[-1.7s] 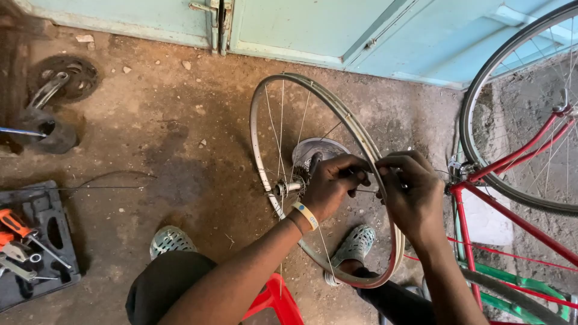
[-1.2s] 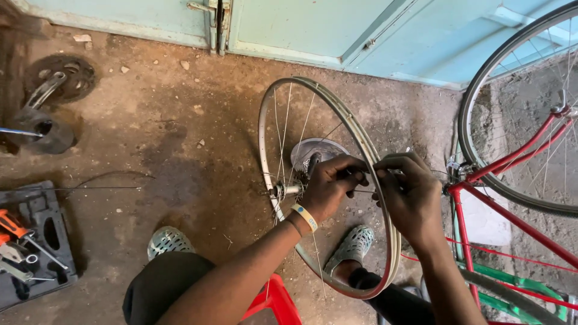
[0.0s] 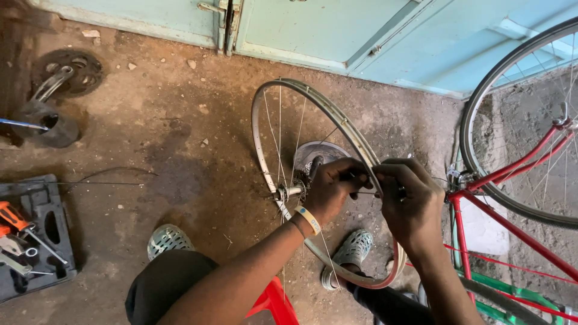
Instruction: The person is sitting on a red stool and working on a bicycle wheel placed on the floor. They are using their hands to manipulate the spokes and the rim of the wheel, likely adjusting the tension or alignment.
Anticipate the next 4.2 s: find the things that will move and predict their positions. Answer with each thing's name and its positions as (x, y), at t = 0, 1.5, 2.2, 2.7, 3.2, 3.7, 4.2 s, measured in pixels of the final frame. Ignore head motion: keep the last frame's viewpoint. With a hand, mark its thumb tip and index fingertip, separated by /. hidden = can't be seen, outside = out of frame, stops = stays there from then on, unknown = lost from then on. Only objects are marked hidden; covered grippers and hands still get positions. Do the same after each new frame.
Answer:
silver bicycle wheel without tire: (327, 183) (346, 188) (356, 195) (357, 195) (352, 195) (346, 194) (342, 195)
left hand: (367, 178)/(372, 172) (367, 184)/(367, 181) (368, 190)/(366, 188) (365, 188)/(365, 185) (365, 187)/(365, 183) (361, 184)/(362, 182) (362, 185)/(364, 184)
right hand: (385, 171)/(373, 170) (384, 182)/(381, 179) (388, 192)/(378, 186) (387, 195)/(380, 185) (384, 189)/(373, 178) (379, 187)/(368, 178) (381, 183)/(369, 176)

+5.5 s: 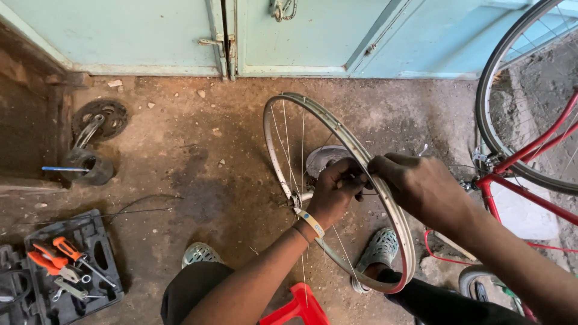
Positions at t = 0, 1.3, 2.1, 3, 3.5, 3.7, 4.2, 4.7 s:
left hand: (365, 176)/(369, 174) (370, 176)/(370, 177) (373, 186)/(371, 184) (372, 183)/(374, 180) (374, 182)/(380, 184) (377, 183)/(378, 179) (373, 181)/(375, 184) (371, 178)/(373, 176)
right hand: (377, 176)/(367, 168) (390, 170)/(365, 162) (379, 181)/(374, 177) (384, 180)/(377, 175) (399, 178)/(378, 175) (392, 177)/(377, 174) (385, 179)/(368, 174) (382, 176)/(364, 165)

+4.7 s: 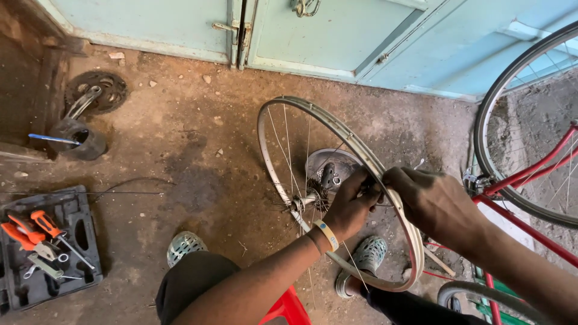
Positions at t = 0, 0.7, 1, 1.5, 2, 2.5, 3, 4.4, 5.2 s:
silver bicycle wheel without tire: (340, 193) (342, 205) (344, 199) (332, 179) (329, 176) (352, 162) (356, 159) stops
left hand: (382, 187)/(384, 185) (378, 183)/(384, 186) (374, 194)/(379, 196) (375, 191)/(379, 200) (373, 192)/(373, 199) (384, 174)/(387, 177) (384, 171)/(386, 174) (374, 170)/(377, 171) (348, 155)/(356, 151)
right hand: (394, 187)/(378, 173) (395, 185)/(393, 170) (395, 192)/(394, 182) (411, 172)/(406, 165) (386, 207)/(399, 200) (403, 179)/(413, 173) (402, 178)/(412, 170) (397, 176)/(408, 167) (443, 171)/(432, 157)

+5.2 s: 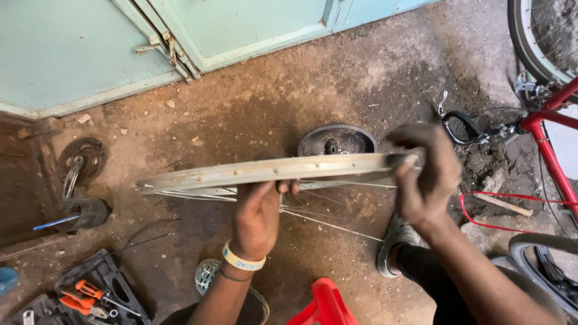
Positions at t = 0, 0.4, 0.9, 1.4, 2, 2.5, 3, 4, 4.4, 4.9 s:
silver bicycle wheel without tire: (278, 177) (257, 174) (258, 173) (257, 145) (263, 126) (273, 136) (278, 132) (282, 156) (291, 157) (295, 163)
left hand: (268, 178)/(283, 166) (258, 174)/(262, 170) (214, 175)/(236, 186) (239, 134)/(250, 145) (262, 126)/(266, 119) (276, 138)/(273, 135) (292, 129)/(290, 127) (297, 139)/(294, 124) (313, 154)/(320, 157) (316, 158)/(339, 151)
right hand: (404, 158)/(392, 135) (418, 159)/(420, 167) (353, 152)/(358, 148) (368, 196)/(363, 196) (321, 166)/(323, 158) (326, 161)/(324, 158) (326, 180)/(329, 182) (395, 122)/(394, 119) (385, 129)/(384, 125) (355, 146)/(344, 148)

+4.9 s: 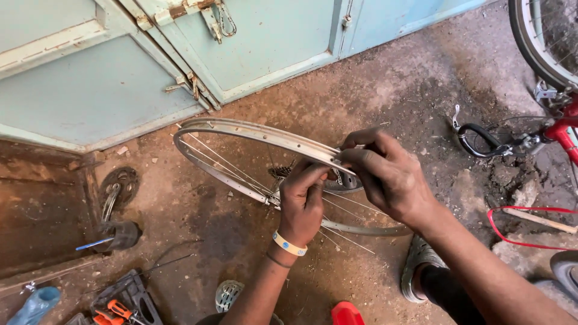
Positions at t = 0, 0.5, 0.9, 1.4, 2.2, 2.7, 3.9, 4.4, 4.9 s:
silver bicycle wheel without tire: (296, 177) (283, 180) stops
left hand: (318, 173)/(338, 165) (321, 175)/(321, 169) (322, 174)/(326, 171) (331, 175)/(336, 174) (334, 175)/(337, 180) (337, 174)/(339, 174) stops
right hand: (348, 159)/(338, 161) (348, 158)/(324, 158) (346, 165)/(322, 163) (345, 172)/(333, 163) (348, 177)/(332, 169) (346, 176)/(336, 170) (348, 177)/(336, 175) stops

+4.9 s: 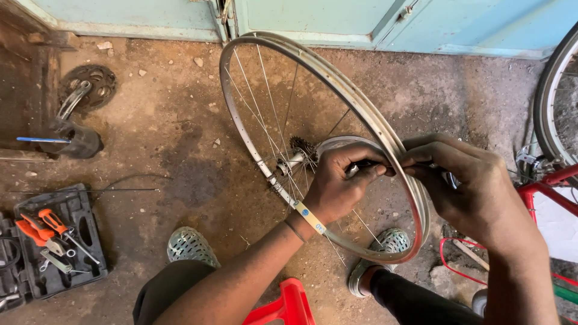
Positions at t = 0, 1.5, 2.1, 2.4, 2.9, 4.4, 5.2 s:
silver bicycle wheel without tire: (323, 148) (329, 150) (334, 152) (337, 155) (336, 155) (357, 156) (345, 157)
left hand: (387, 168)/(391, 167) (394, 172)/(394, 165) (392, 178)/(398, 163) (400, 184)/(398, 169) (394, 174)/(404, 176) (405, 165)/(417, 164) (380, 162)/(385, 144)
right hand: (407, 171)/(401, 167) (406, 175)/(394, 174) (402, 171)/(398, 166) (411, 165)/(405, 153) (413, 142)/(417, 136) (428, 137)/(419, 124) (357, 207)/(410, 143)

